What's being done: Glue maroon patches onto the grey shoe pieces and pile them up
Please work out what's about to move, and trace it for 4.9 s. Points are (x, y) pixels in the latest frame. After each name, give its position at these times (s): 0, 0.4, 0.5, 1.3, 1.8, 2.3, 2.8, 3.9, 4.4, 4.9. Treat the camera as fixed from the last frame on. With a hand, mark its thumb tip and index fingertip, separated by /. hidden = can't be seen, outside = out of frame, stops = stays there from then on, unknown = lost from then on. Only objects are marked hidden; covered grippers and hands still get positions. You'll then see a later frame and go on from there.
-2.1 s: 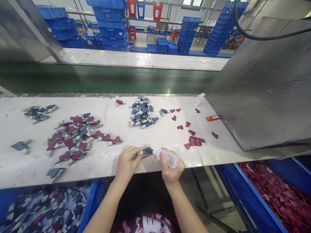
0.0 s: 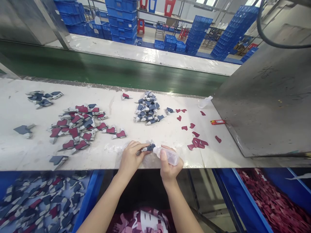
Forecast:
translucent glue bottle: (168, 155) (167, 155) (167, 155) (182, 141) (166, 132) stops
grey shoe piece: (150, 148) (150, 147) (150, 147) (150, 146) (149, 145) (147, 145) (149, 148) (152, 153) (154, 156) (158, 160)
maroon patch: (185, 127) (185, 127) (185, 127) (185, 127) (185, 127) (185, 125) (168, 153) (153, 156) (157, 158) (161, 164)
left hand: (151, 150)/(151, 145) (150, 150)/(151, 145) (150, 150)/(151, 145) (150, 149)/(150, 145) (149, 148)/(148, 143) (147, 147)/(146, 142) (147, 153)/(144, 142) (150, 161)/(148, 149) (153, 161)/(151, 152) (158, 167)/(157, 156)
right hand: (162, 151)/(162, 147) (162, 151)/(161, 147) (161, 151)/(161, 147) (177, 140)/(182, 138) (175, 135)/(183, 122) (184, 124)/(183, 125) (170, 152)/(170, 142) (157, 153)/(156, 153) (165, 155)/(162, 148) (168, 159)/(158, 158)

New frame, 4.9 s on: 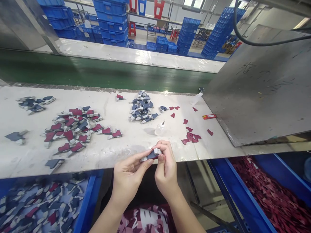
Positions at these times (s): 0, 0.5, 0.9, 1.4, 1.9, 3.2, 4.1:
grey shoe piece: (153, 154) (151, 152) (152, 154) (153, 156) (153, 160) stops
left hand: (152, 160)/(152, 151) (151, 158)/(149, 149) (152, 162)/(150, 153) (151, 164)/(149, 154) (153, 167)/(151, 156) (152, 167)/(148, 158) (151, 165)/(148, 157)
right hand: (161, 152)/(152, 152) (157, 155)/(151, 144) (157, 157)/(151, 149) (157, 161)/(153, 146) (157, 165)/(151, 151) stops

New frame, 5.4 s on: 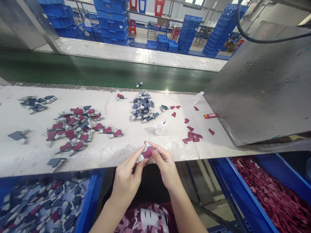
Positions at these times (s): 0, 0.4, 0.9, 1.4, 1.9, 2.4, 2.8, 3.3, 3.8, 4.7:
translucent glue bottle: (160, 129) (160, 129) (160, 129) (160, 129) (160, 129) (164, 125) (173, 139) (177, 144) (167, 148) (168, 147)
grey shoe piece: (146, 152) (147, 152) (144, 153) (86, 115) (91, 98) stops
grey shoe piece: (139, 84) (139, 84) (139, 84) (139, 84) (139, 84) (133, 88) (127, 92) (146, 142) stops
left hand: (144, 159)/(146, 146) (144, 158)/(145, 148) (144, 157)/(145, 152) (94, 113)/(95, 115) (109, 84)/(106, 80) unknown
right hand: (152, 149)/(145, 142) (147, 151)/(143, 144) (150, 147)/(140, 148) (147, 144)/(145, 135) (155, 138)/(153, 133) (155, 138)/(157, 129) (163, 140)/(170, 140) (172, 143)/(172, 138) (159, 144)/(161, 142) (161, 145)/(163, 142)

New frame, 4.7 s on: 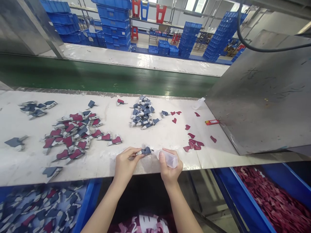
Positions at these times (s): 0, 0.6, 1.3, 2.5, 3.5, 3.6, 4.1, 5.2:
translucent glue bottle: (168, 158) (165, 160) (161, 156) (168, 142) (162, 141) stops
grey shoe piece: (146, 151) (144, 151) (143, 151) (146, 150) (144, 150) (145, 153) (147, 162) (150, 167)
maroon patch: (187, 148) (187, 148) (187, 148) hidden (185, 152) (174, 159) (147, 164) (153, 168)
left hand: (144, 153)/(143, 151) (144, 154)/(143, 150) (141, 154)/(144, 151) (144, 153)/(142, 150) (142, 153)/(138, 149) (143, 155)/(139, 151) (144, 167)/(142, 159) (149, 170)/(146, 159)
right hand: (161, 154)/(163, 151) (158, 155)/(159, 154) (155, 153)/(157, 151) (164, 144)/(173, 142) (185, 153)/(184, 145) (174, 159)/(172, 157) (153, 160)/(154, 165) (157, 163)/(151, 157)

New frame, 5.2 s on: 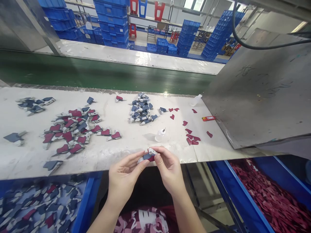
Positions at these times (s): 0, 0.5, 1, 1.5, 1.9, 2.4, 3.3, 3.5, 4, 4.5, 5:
translucent glue bottle: (160, 135) (160, 135) (160, 135) (160, 135) (160, 135) (160, 135) (174, 147) (173, 152) (165, 153) stops
grey shoe piece: (148, 155) (145, 155) (146, 153) (148, 153) (144, 157) (96, 122) (100, 116) stops
maroon patch: (151, 159) (146, 157) (147, 156) (148, 154) hidden hidden (101, 115) stops
grey shoe piece: hidden hidden hidden hidden hidden hidden (141, 137) (146, 147) stops
left hand: (147, 161)/(144, 152) (145, 158)/(147, 157) (146, 158)/(147, 162) (149, 155)/(148, 166) (143, 162)/(149, 157) (116, 134)/(119, 133) (135, 140)/(138, 136) (143, 150)/(144, 147) stops
right hand: (155, 154)/(149, 150) (147, 159)/(143, 149) (147, 152)/(144, 152) (151, 151)/(145, 148) (145, 164)/(146, 146) (158, 150)/(159, 139) (163, 146)/(173, 138) (170, 148)/(168, 141) (160, 149)/(160, 145) (159, 148)/(160, 144) (158, 150)/(158, 146)

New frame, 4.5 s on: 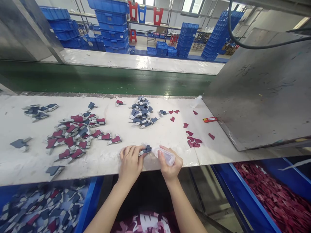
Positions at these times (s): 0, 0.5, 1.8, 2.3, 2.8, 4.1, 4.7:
translucent glue bottle: (165, 157) (164, 157) (163, 157) (169, 156) (168, 154) (161, 134) (161, 134)
maroon patch: (190, 144) (190, 144) (190, 144) (190, 144) (190, 144) (191, 141) (174, 148)
right hand: (159, 152)/(160, 147) (158, 154)/(158, 149) (158, 154)/(156, 151) (166, 151)/(164, 150) (164, 150)/(163, 147) (194, 141)/(194, 142) (175, 149)/(172, 148)

